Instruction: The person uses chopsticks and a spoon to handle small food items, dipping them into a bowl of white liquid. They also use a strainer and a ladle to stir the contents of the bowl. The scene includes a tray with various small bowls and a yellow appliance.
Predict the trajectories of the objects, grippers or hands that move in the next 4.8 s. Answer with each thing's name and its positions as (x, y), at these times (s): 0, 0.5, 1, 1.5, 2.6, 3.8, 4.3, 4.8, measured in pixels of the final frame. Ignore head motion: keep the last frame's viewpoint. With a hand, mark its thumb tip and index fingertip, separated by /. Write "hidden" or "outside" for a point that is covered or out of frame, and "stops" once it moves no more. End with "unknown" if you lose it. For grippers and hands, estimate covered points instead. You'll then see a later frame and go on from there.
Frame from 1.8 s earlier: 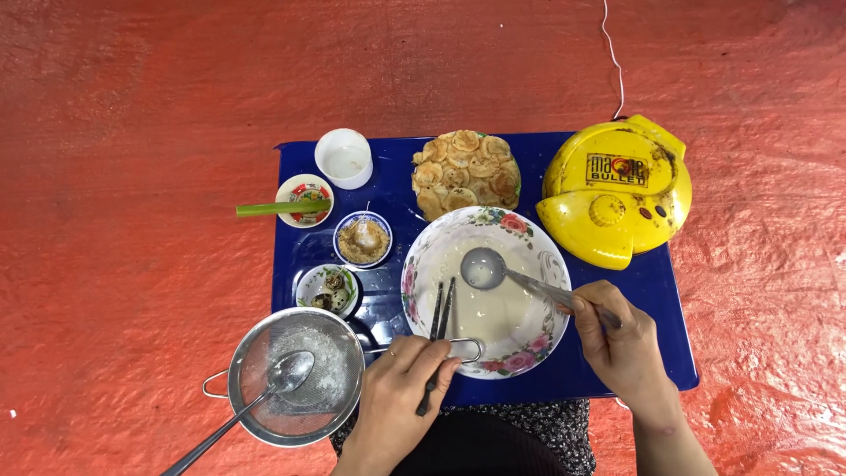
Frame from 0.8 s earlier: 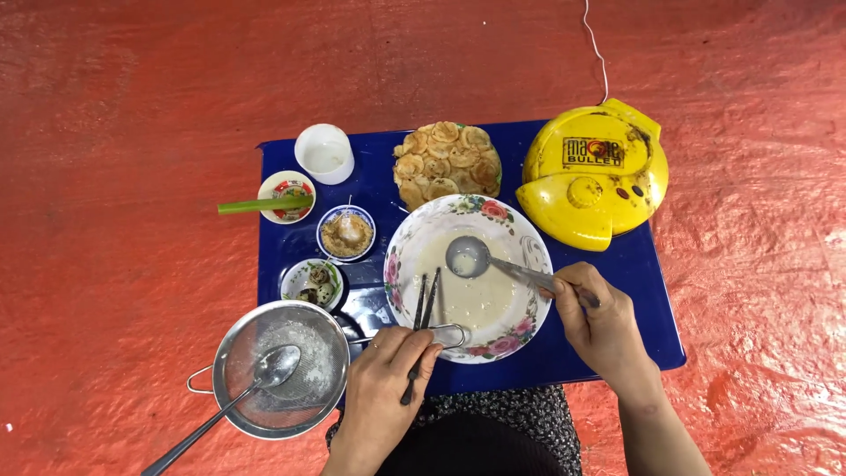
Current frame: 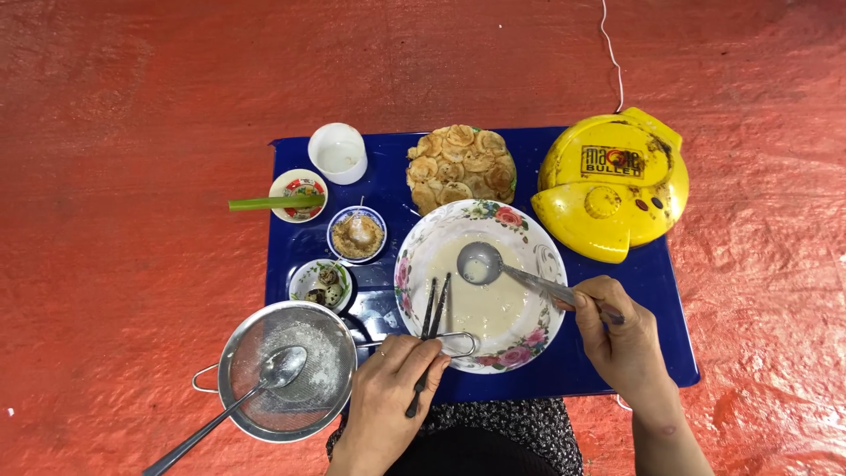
metal ladle: (526, 279) (520, 279) (522, 279) (540, 274) (548, 290) (551, 280) (544, 277) (536, 286)
pair of black chopsticks: (428, 336) (426, 342) (425, 341) (426, 339) (406, 318) (396, 303) (408, 294) (424, 304)
left hand: (445, 359)/(441, 350) (444, 364)/(436, 356) (443, 362)/(438, 354) (441, 358)/(434, 346) (415, 325)/(413, 325) (401, 310)/(400, 306) (415, 306)/(414, 301) (425, 313)/(426, 310)
right hand: (579, 297)/(572, 297) (573, 301)/(567, 300) (574, 303)/(567, 305) (584, 300)/(574, 297) (594, 299)/(589, 296) (596, 297)/(588, 277) (582, 297)/(571, 275) (572, 301)/(561, 282)

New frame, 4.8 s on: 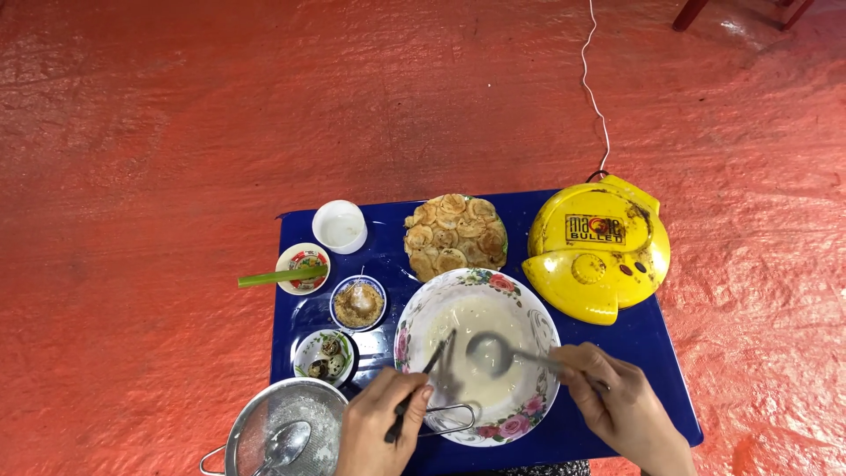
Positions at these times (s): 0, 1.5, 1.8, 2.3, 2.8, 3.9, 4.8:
metal ladle: (529, 358) (525, 340) (516, 323) (540, 337) (532, 354) (534, 345) (530, 382)
pair of black chopsticks: (423, 378) (419, 394) (429, 419) (418, 412) (415, 429) (411, 423) (454, 378)
left hand: (424, 388)/(425, 383) (431, 411)/(426, 404) (448, 441)/(442, 430) (448, 425)/(432, 435) (450, 445)/(427, 453) (437, 441)/(423, 441) (473, 408)/(465, 392)
right hand: (564, 375)/(553, 355) (562, 367)/(553, 346) (550, 345)/(542, 326) (589, 349)/(582, 331) (585, 357)/(576, 337) (582, 358)/(572, 340) (583, 402)/(565, 381)

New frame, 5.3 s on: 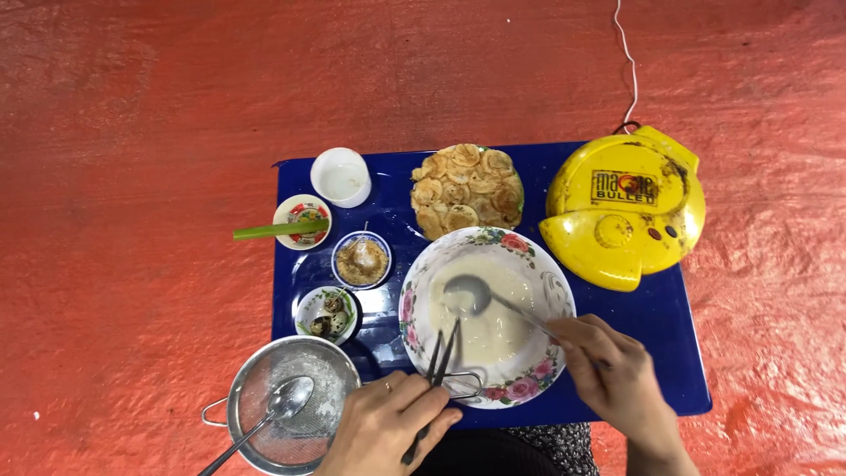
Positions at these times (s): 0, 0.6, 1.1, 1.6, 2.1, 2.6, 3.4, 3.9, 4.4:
metal ladle: (513, 308) (551, 310) (550, 297) (529, 306) (535, 319) (563, 307) (552, 313) stops
pair of black chopsticks: (432, 383) (422, 376) (434, 366) (451, 383) (452, 389) (425, 382) (415, 373) (440, 384) (436, 386)
left hand: (458, 409)/(446, 402) (455, 390)/(429, 402) (467, 387)/(459, 383) (488, 418)/(468, 402) (485, 414)/(464, 409) (452, 400)/(444, 392) (437, 385)/(426, 380) (463, 408)/(455, 394) (458, 407)/(445, 400)
right hand: (564, 344)/(552, 325) (617, 333)/(605, 319) (607, 331)/(598, 315) (588, 337)/(573, 321) (602, 340)/(588, 322) (622, 334)/(611, 316) (620, 328)/(610, 314) (614, 332)/(603, 316) (616, 334)/(603, 320)

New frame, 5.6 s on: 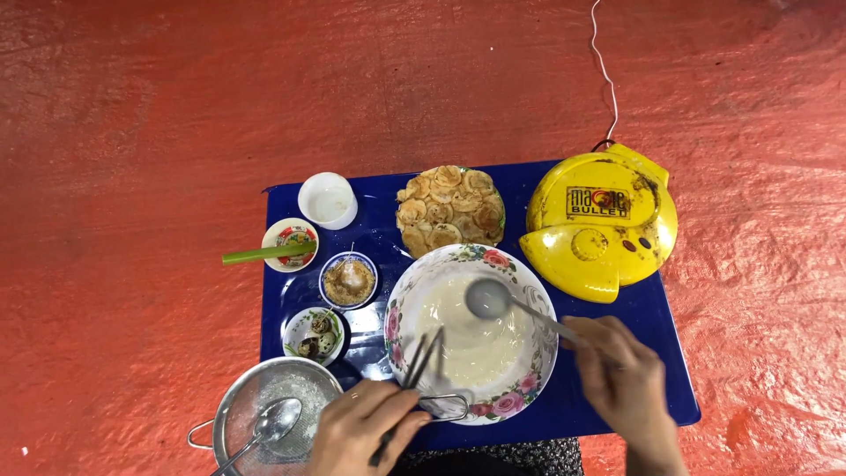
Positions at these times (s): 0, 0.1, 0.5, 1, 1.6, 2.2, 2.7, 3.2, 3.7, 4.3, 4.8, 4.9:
metal ladle: (534, 315) (507, 322) (504, 323) (506, 330) (533, 321) (531, 324) (538, 327) (539, 330) (535, 340) (521, 329) (534, 351) (533, 348)
pair of black chopsticks: (404, 391) (423, 400) (417, 395) (402, 406) (393, 382) (409, 362) (407, 380) (414, 375) (414, 372) (448, 398) (416, 372) (410, 374)
left hand: (426, 414)/(418, 401) (447, 431)/(437, 412) (440, 420)/(430, 411) (428, 424)/(416, 420) (418, 399)/(405, 394) (427, 379)/(417, 381) (429, 400)/(420, 393) (431, 400)/(429, 385) (432, 397)/(425, 392) (470, 445)/(448, 448) (438, 400)/(430, 386) (432, 402)/(423, 391)
right hand: (582, 341)/(568, 325) (558, 355)/(540, 341) (551, 354)/(536, 336) (558, 350)/(541, 336) (571, 348)/(558, 330) (567, 357)/(556, 337) (584, 363)/(569, 342) (577, 370)/(566, 348) (582, 377)/(567, 357) (565, 366)/(547, 349) (584, 385)/(565, 365) (587, 378)/(569, 360)

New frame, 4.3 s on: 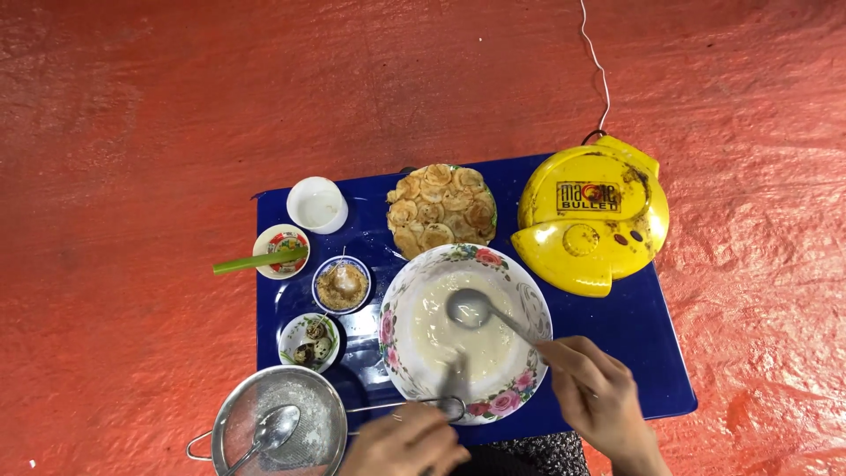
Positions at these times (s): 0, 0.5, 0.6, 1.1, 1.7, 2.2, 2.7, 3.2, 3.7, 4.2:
metal ladle: (513, 327) (527, 348) (525, 346) (534, 324) (535, 323) (531, 322) (527, 322) (527, 319) (515, 314) (524, 351)
pair of black chopsticks: (442, 399) (408, 375) (402, 378) (391, 351) (429, 336) (432, 332) (432, 332) (381, 351) (421, 352) (404, 360)
left hand: (465, 445)/(444, 448) (431, 402)/(424, 389) (426, 404)/(417, 393) (362, 331)/(375, 346) (325, 326)/(331, 321) (426, 412)/(441, 403) (384, 342)/(368, 303) (367, 372)/(368, 356) (434, 368)/(436, 357) (414, 370)/(416, 356)
right hand: (558, 362)/(539, 346) (577, 382)/(558, 361) (580, 374)/(562, 356) (595, 346)/(585, 328) (601, 340)/(590, 325) (594, 340)/(586, 322) (591, 340)/(583, 323) (578, 338)/(569, 320) (558, 340)/(543, 322) (569, 372)/(555, 353)

